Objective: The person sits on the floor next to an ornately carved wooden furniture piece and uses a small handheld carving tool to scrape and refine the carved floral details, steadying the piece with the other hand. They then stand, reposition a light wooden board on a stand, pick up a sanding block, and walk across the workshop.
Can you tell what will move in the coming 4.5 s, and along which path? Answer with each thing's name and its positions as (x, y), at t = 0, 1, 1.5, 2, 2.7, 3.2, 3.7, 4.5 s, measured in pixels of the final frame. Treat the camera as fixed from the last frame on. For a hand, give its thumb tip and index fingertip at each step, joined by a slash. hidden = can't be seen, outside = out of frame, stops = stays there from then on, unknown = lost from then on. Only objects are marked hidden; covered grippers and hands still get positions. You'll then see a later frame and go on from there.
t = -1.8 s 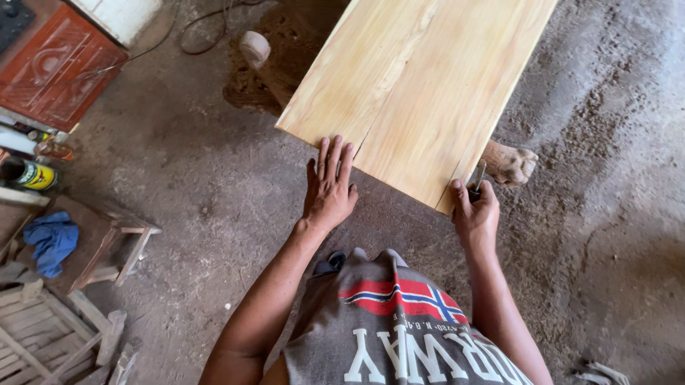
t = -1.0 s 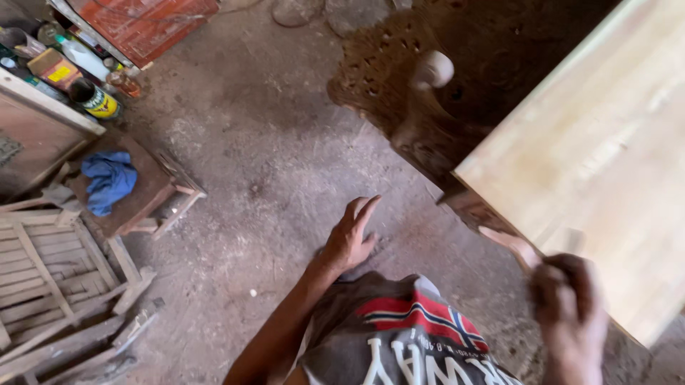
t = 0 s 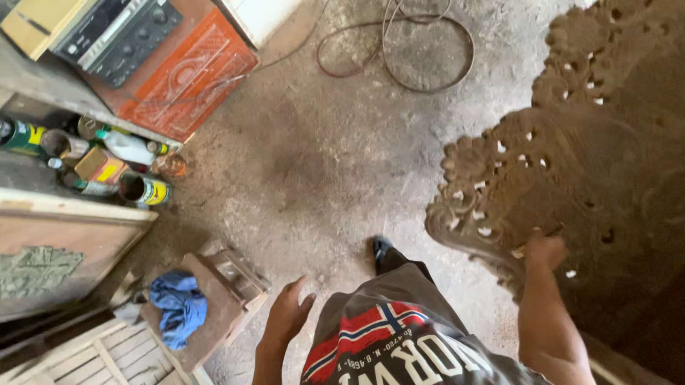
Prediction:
wood-handled chisel: (535, 243) hidden hidden hidden hidden hidden (560, 296) (560, 296)
air hose with nozzle: (387, 59) (387, 59) (387, 59) (398, 30) outside (448, 54) (490, 52) (453, 302)
left hand: (313, 295)/(304, 276) outside outside outside outside outside (464, 47)/(466, 56) (467, 185)/(471, 195)
right hand: (540, 222)/(558, 234) outside outside outside outside outside (442, 140)/(414, 151) outside

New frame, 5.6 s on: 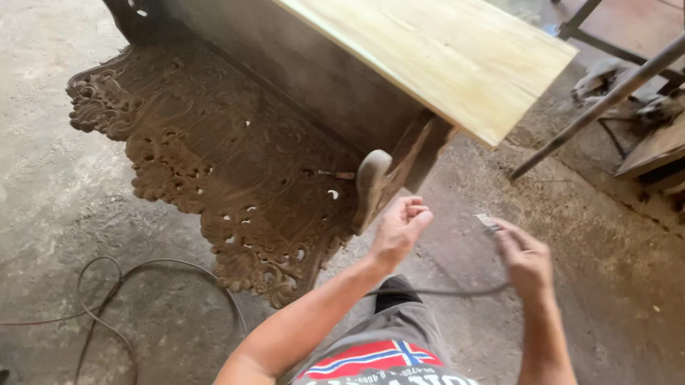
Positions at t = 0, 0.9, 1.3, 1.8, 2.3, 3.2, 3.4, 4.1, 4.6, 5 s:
light wooden board: (439, 53) outside (467, 27) (420, 39) (374, 10) stops
air hose with nozzle: (417, 292) (270, 228) (462, 201) (515, 156) (451, 215) (149, 321) (100, 295) (69, 252) (104, 154) (73, 68)
left hand: (424, 211)/(420, 201) (459, 37)/(448, 31) (437, 100)/(432, 95) (419, 137)/(415, 140) (445, 247)/(436, 249) (219, 315)/(218, 322) (191, 303)/(187, 314) (77, 237)/(69, 228) (77, 205)/(79, 208) (14, 82)/(21, 83)
right hand: (502, 233)/(496, 221) (425, 17)/(416, 8) (503, 143)/(496, 139) (561, 69)/(547, 66) (458, 85)/(446, 75) (254, 289)/(257, 279) (238, 244)/(256, 239) (63, 149)/(88, 173) (162, 42)/(154, 56) outside

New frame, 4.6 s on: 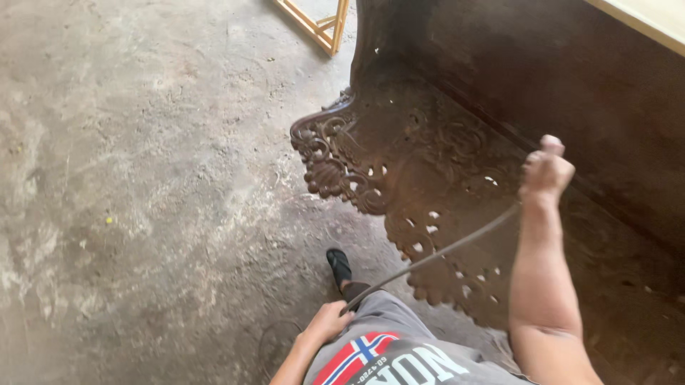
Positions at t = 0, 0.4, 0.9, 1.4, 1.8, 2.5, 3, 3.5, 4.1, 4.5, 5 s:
light wooden board: (653, 19) (653, 19) (653, 19) (653, 19) outside outside outside outside outside outside hidden
air hose with nozzle: (423, 262) (374, 144) (283, 127) (282, 58) (314, 1) (337, 64) outside outside outside (213, 61) (132, 60)
left hand: (357, 309)/(349, 309) (298, 157)/(299, 155) (245, 97)/(248, 95) (281, 2)/outside outside outside outside outside outside outside (305, 109)/(312, 116)
right hand: (549, 138)/(537, 156) (498, 36)/(500, 50) (369, 99)/(379, 120) outside/(373, 22) outside (336, 37)/(338, 46) outside outside outside (143, 55)/(138, 56) (197, 26)/(190, 36)

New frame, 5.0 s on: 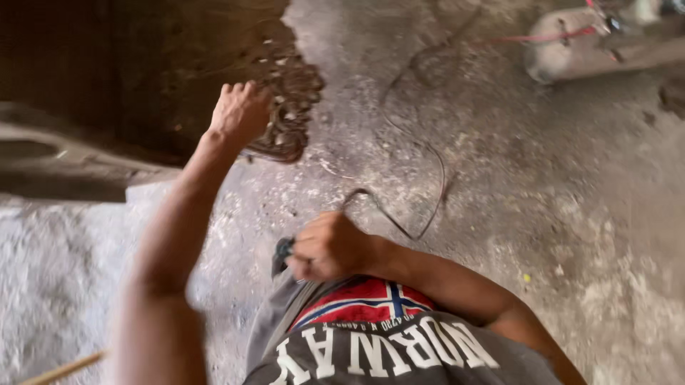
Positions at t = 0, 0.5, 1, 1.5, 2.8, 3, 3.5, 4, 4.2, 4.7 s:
air hose with nozzle: (423, 230) (482, 135) (481, 37) (522, 24) outside outside hidden hidden hidden hidden
left hand: (265, 116)/(264, 102) (460, 176)/(461, 177) (529, 78)/(522, 86) (592, 48)/(576, 48) (493, 194)/(493, 199) (483, 171)/(470, 167) (511, 266)/(505, 280) (578, 268)/(585, 271) (547, 286)/(544, 293) outside
right hand: (312, 252)/(330, 249) (505, 166)/(514, 176) (616, 166)/(607, 171) (596, 133)/(603, 137) outside (640, 99)/(608, 80) (451, 127)/(440, 123) (394, 164)/(382, 162) (376, 215)/(363, 214) (394, 313)/(382, 310)

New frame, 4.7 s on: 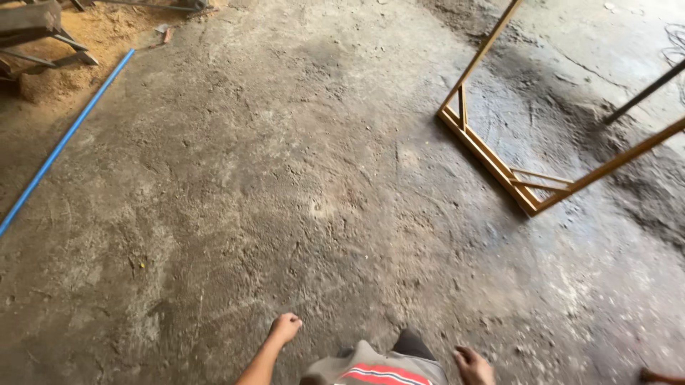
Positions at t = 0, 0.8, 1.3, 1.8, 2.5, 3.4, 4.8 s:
left hand: (310, 315)/(305, 314) (268, 205)/(266, 213) (277, 101)/(272, 109) (269, 41)/(265, 47) outside outside outside
right hand: (447, 342)/(451, 336) (398, 118)/(401, 119) (382, 77)/(386, 80) (365, 46)/(369, 51) outside outside outside

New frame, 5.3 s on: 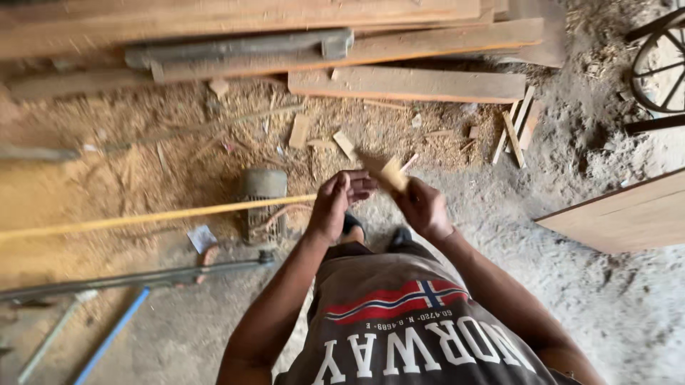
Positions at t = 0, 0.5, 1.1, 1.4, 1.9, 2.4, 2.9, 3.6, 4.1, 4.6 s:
small flat wood block: (387, 173) (434, 204) (438, 277) (447, 294) (409, 256) (278, 368) outside outside outside outside
left hand: (357, 185)/(359, 177) (433, 259)/(422, 249) (421, 305)/(423, 288) (411, 310)/(414, 292) (382, 334)/(358, 299) outside outside outside outside outside
right hand: (395, 190)/(397, 185) (460, 235)/(448, 227) (477, 310)/(474, 301) (452, 322)/(452, 311) (409, 304)/(408, 302) outside outside outside outside outside

